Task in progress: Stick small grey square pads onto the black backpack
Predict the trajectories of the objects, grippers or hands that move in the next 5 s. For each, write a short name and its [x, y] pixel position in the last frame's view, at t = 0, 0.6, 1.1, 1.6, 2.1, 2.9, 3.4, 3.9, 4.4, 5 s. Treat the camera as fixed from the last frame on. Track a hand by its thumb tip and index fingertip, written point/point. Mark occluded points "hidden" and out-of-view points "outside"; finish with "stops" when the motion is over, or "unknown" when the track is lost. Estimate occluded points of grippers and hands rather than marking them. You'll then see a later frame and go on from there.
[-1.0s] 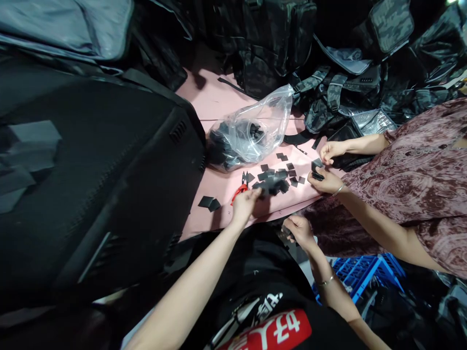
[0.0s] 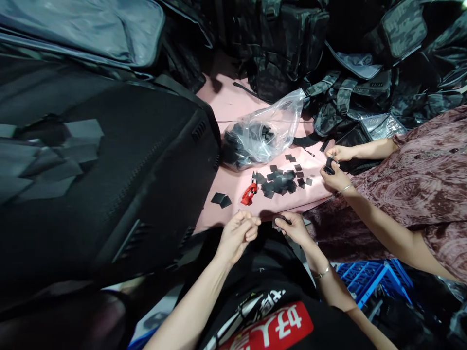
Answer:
stack of grey square pads: [283, 222] [288, 221] [299, 224] [288, 227] [283, 225] [299, 225] [291, 227] [284, 229] [280, 229] [271, 230]
grey square pad: hidden hidden [288, 198] [284, 221] hidden hidden hidden hidden hidden hidden
grey square pad: hidden hidden hidden hidden hidden [289, 205] [282, 216] [274, 225] hidden hidden
left hand: [259, 219]/[253, 222] [280, 216]/[275, 220] [283, 192]/[281, 199] [290, 219]/[288, 218] [261, 217]/[259, 221] [283, 200]/[281, 205] [280, 213]/[279, 218] [279, 229]/[276, 225] [275, 225]/[269, 231] [272, 229]/[268, 239]
right hand: [275, 220]/[276, 228] [277, 223]/[282, 229] [297, 207]/[293, 219] [290, 209]/[285, 227] [279, 216]/[278, 221] [301, 208]/[295, 209] [287, 220]/[289, 216] [278, 223]/[280, 225] [282, 218]/[282, 228] [271, 221]/[279, 234]

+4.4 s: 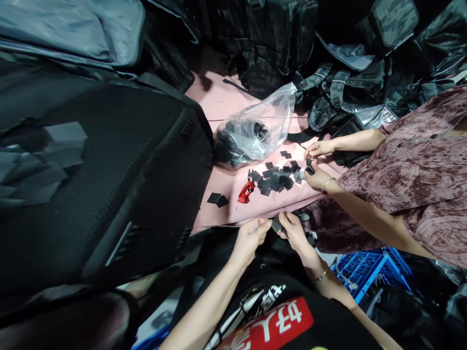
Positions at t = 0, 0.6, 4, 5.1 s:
stack of grey square pads: [277, 225] [268, 226] [275, 227] [272, 233]
left hand: [272, 222]/[267, 228] [269, 225]/[266, 236] [268, 233]/[267, 239] [267, 240]/[267, 236]
right hand: [279, 214]/[280, 224] [268, 218]/[277, 230] [273, 233]/[268, 231] [272, 230]/[275, 246]

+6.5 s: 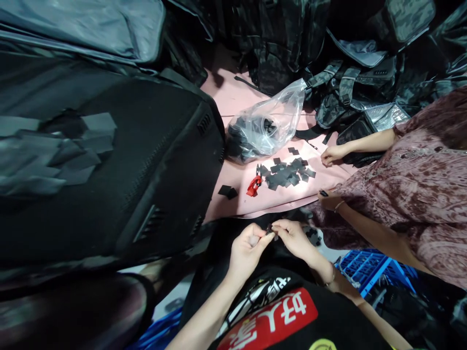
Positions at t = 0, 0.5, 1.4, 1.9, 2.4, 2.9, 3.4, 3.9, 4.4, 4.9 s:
stack of grey square pads: [273, 230] [277, 236] [277, 243] [276, 241] [275, 233] [275, 229] [275, 238] [272, 232] [269, 237] [273, 237]
left hand: [271, 234]/[261, 242] [270, 238]/[261, 247] [273, 245]/[265, 254] [269, 239]/[268, 244] [266, 232]/[264, 238] [271, 231]/[269, 237] [265, 240]/[264, 245] [266, 232]/[263, 237] [267, 230]/[263, 235] [268, 238]/[266, 242]
right hand: [274, 228]/[266, 230] [270, 243]/[269, 240] [275, 245]/[270, 247] [277, 237]/[268, 238] [274, 232]/[268, 231] [276, 228]/[271, 232] [276, 236]/[274, 241] [274, 231]/[273, 233] [273, 232]/[271, 235] [270, 237]/[272, 241]

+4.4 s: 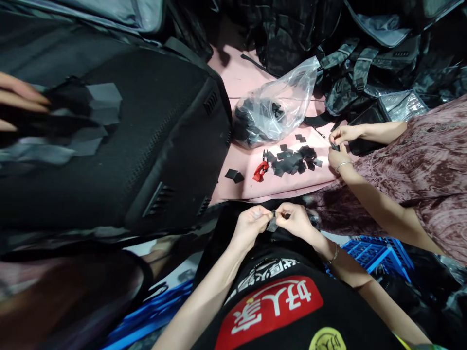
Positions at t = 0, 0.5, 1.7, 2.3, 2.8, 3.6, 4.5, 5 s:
stack of grey square pads: [273, 222] [278, 221] [275, 221] [271, 216] [250, 230] [240, 246] [243, 239] [247, 241]
right hand: [277, 217]/[276, 220] [274, 221]/[276, 226] [277, 222]/[273, 222] [275, 214]/[281, 221] [252, 226]/[260, 233] [244, 239]/[245, 247] [239, 246]/[254, 244] [242, 232]/[253, 240]

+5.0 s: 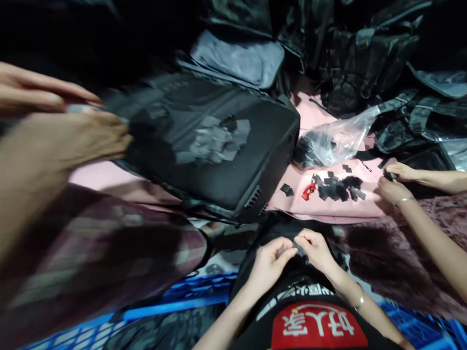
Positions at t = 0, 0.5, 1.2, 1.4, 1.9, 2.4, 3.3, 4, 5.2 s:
stack of grey square pads: [298, 247] [308, 257] [304, 242] [317, 232] [324, 233] [324, 231] [339, 228] [329, 230] [338, 230]
right hand: [295, 237]/[301, 249] [300, 244]/[300, 251] [302, 226]/[296, 226] [317, 212]/[307, 219] [323, 221]/[314, 219] [316, 227]/[314, 237] [342, 218]/[337, 234] [323, 225]/[317, 227] [332, 226]/[328, 233]

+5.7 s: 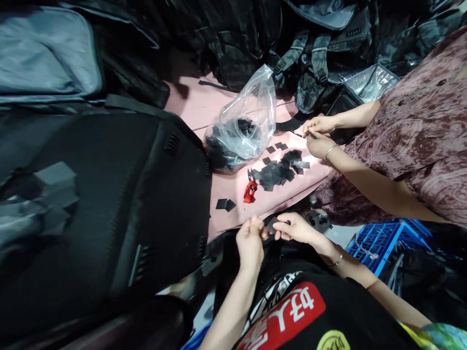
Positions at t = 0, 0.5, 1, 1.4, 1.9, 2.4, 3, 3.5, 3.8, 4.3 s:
stack of grey square pads: [278, 225] [276, 211] [297, 209] [278, 221] [283, 218] [297, 212] [286, 217] [283, 216] [293, 213] [286, 222]
grey square pad: hidden hidden hidden hidden hidden hidden hidden hidden [267, 184] [276, 209]
left hand: [258, 216]/[258, 230] [265, 216]/[264, 216] unknown
right hand: [274, 226]/[279, 236] [271, 210]/[280, 221] [289, 207]/[287, 214] [274, 222]/[276, 233] [275, 221]/[279, 229] [287, 208]/[291, 221] [278, 214]/[275, 224] [274, 221]/[276, 230] [289, 207]/[281, 215] [280, 208]/[277, 226]

